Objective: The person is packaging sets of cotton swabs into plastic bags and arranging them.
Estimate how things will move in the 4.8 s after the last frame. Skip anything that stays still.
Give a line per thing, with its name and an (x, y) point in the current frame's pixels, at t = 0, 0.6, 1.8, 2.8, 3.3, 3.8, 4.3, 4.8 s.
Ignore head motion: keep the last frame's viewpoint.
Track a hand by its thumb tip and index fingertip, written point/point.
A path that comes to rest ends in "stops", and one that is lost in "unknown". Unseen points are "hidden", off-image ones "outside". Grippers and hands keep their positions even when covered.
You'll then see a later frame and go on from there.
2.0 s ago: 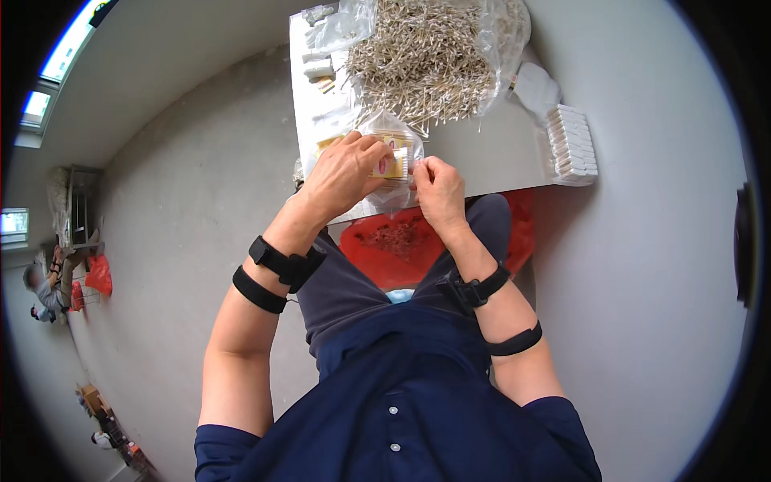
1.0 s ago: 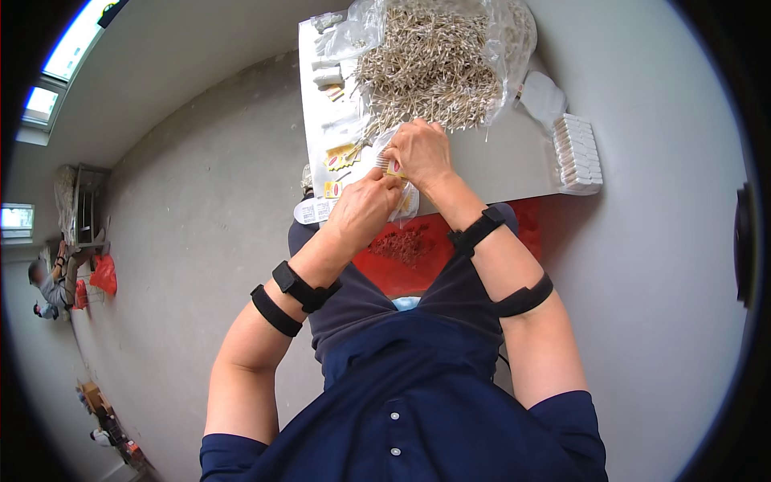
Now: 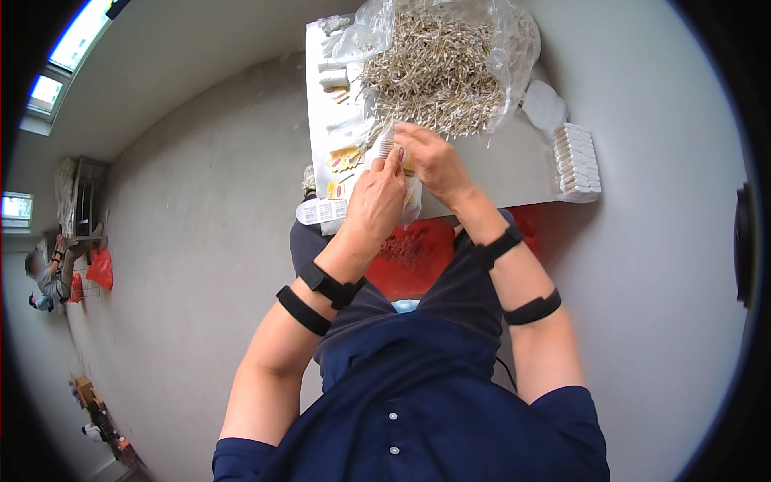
clear plastic bag of cotton swab packs: (398, 172) (395, 179) (403, 176) (411, 183) (414, 187) (416, 178) (408, 162) (385, 24)
left hand: (391, 186)/(396, 166) (400, 189)/(406, 161) (391, 199)/(390, 188) (393, 195)/(406, 171) (397, 230)/(397, 221) (393, 186)/(381, 177) (376, 128)/(366, 124) unknown
right hand: (410, 152)/(403, 136) (422, 168)/(425, 179) (403, 224)/(404, 221) (419, 214)/(420, 203) (426, 143)/(424, 135) (455, 157)/(453, 149) (443, 136)/(456, 131) unknown

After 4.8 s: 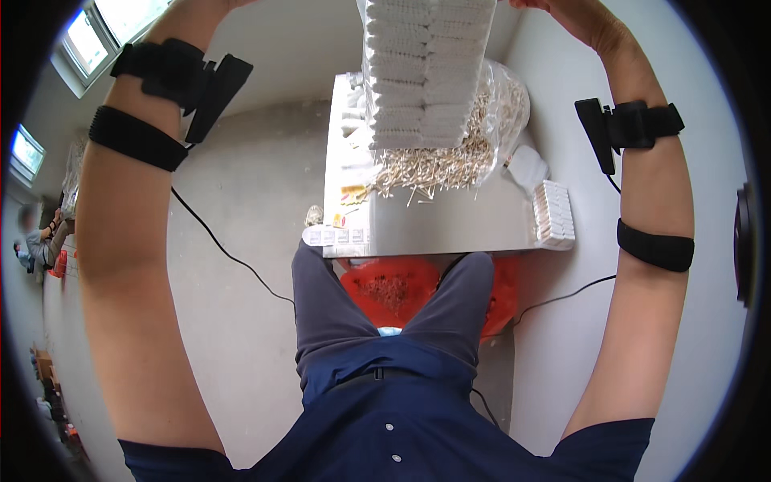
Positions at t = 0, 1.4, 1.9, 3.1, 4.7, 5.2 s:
clear plastic bag of cotton swab packs: (422, 66) (427, 170) (414, 215) (412, 217) (424, 224) (420, 222)
left hand: outside (406, 150)/(394, 144) (394, 228)/(389, 207) (376, 217)/(371, 190) (422, 222)/(419, 205) (416, 217)/(417, 207)
right hand: outside (464, 146)/(470, 147) (441, 221)/(446, 211) (452, 214)/(452, 206) (439, 217)/(443, 207) (435, 222)/(437, 205)

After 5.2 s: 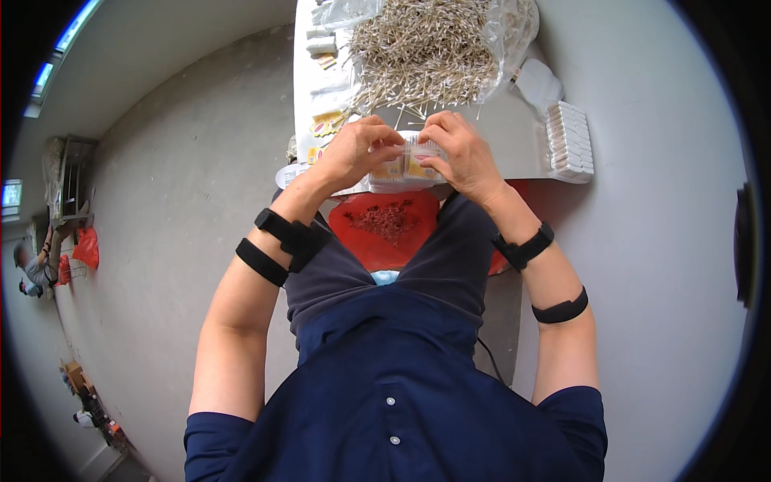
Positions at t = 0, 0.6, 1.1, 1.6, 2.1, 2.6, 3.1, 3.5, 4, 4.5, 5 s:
left hand: (398, 157)/(400, 144) (390, 142)/(387, 137) (393, 119)/(388, 118) (407, 163)/(411, 151) (418, 165)/(421, 154) (404, 179)/(413, 162) (416, 160)/(419, 146) (410, 197)/(408, 181) (402, 156)/(400, 152) (420, 161)/(413, 159) (417, 159)/(405, 157)
right hand: (423, 162)/(425, 141) (424, 160)/(424, 156) (415, 172)/(418, 167) (409, 182)/(411, 185) (427, 143)/(432, 133) (425, 135)/(425, 125) (446, 130)/(441, 119) (450, 175)/(453, 160) (449, 162)/(456, 155) (458, 155)/(460, 153) (458, 154)/(464, 150)

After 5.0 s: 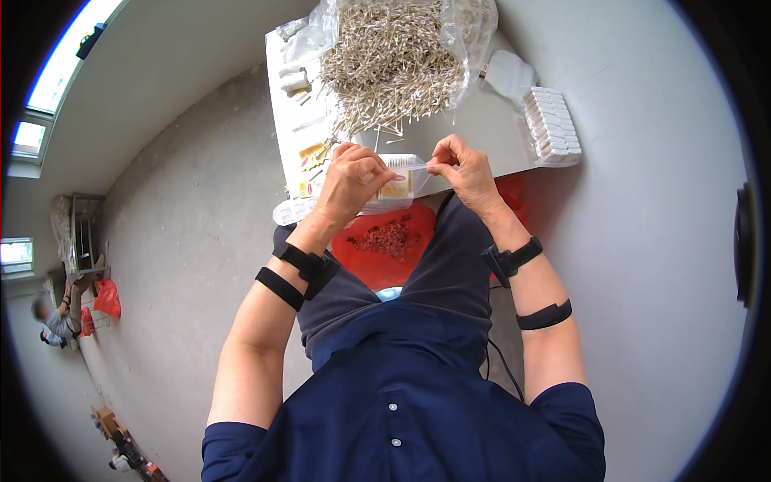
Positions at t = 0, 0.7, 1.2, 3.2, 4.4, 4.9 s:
clear plastic bag of cotton swab packs: (394, 183) (394, 183) (395, 182) (382, 184) (368, 192) (368, 189)
left hand: (392, 178)/(380, 178) (395, 174)/(385, 168) (398, 178)/(393, 175) (368, 182)/(362, 179) (347, 189)/(343, 188) (340, 191)/(337, 183)
right hand: (432, 165)/(437, 160) (433, 166)/(428, 160) (431, 165)/(428, 160) (395, 167)/(398, 164) (372, 178)/(373, 175) (357, 185)/(362, 179)

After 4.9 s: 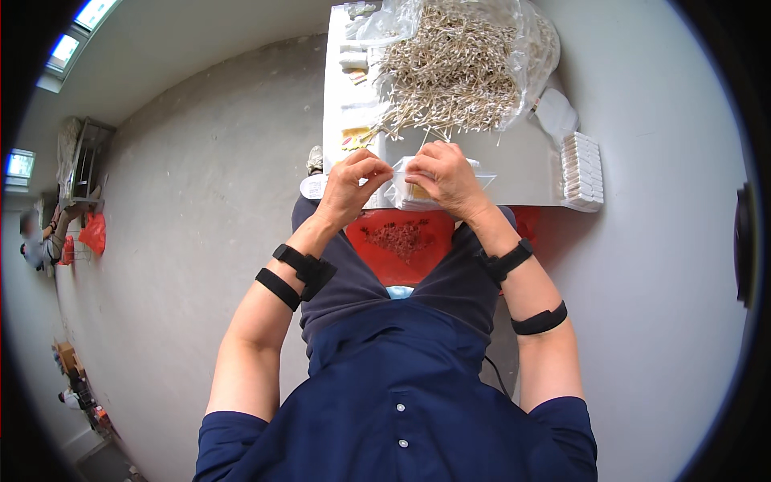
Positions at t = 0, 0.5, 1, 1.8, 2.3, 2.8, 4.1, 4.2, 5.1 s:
clear plastic bag of cotton swab packs: (418, 184) (417, 185) (414, 183) (429, 178) (432, 176) (426, 182) (430, 185) (436, 189) (427, 189)
left hand: (389, 179)/(388, 170) (393, 178)/(388, 173) (398, 177)/(394, 171) (402, 172)/(397, 169) (384, 170)/(380, 165) (424, 178)/(423, 170) (387, 196)/(387, 171) (393, 186)/(394, 174) (456, 239)/(466, 228)
right hand: (408, 178)/(415, 173) (404, 178)/(409, 173) (433, 171)/(436, 172) (469, 171)/(473, 171) (478, 172)/(482, 171) (433, 176)/(436, 166) (499, 183)/(482, 188) (481, 181)/(461, 187) (469, 179)/(473, 165)

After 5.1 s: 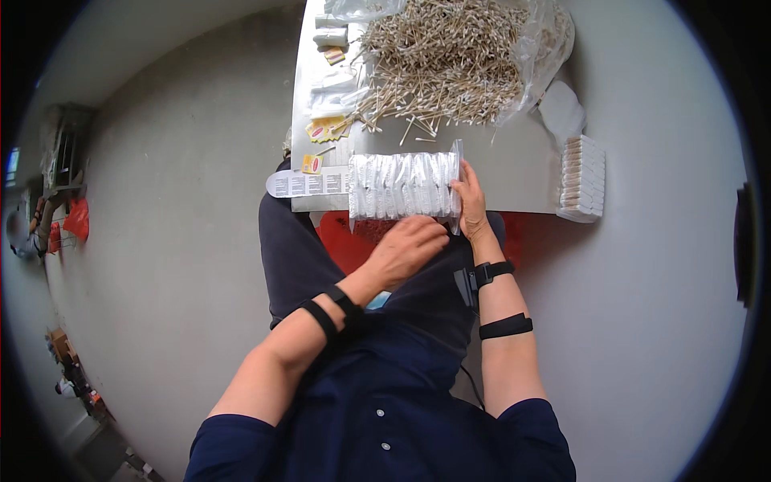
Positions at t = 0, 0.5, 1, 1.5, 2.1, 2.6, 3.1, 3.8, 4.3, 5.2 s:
left hand: (432, 251)/(444, 239) (402, 201)/(404, 166) (370, 211)/(355, 169) (411, 221)/(412, 179) (338, 186)/(330, 179) (362, 212)/(346, 195) (381, 213)/(344, 183) (403, 207)/(345, 174) (403, 205)/(348, 168) unknown
right hand: (452, 179)/(459, 161) (414, 190)/(423, 158) (382, 206)/(388, 167) unknown

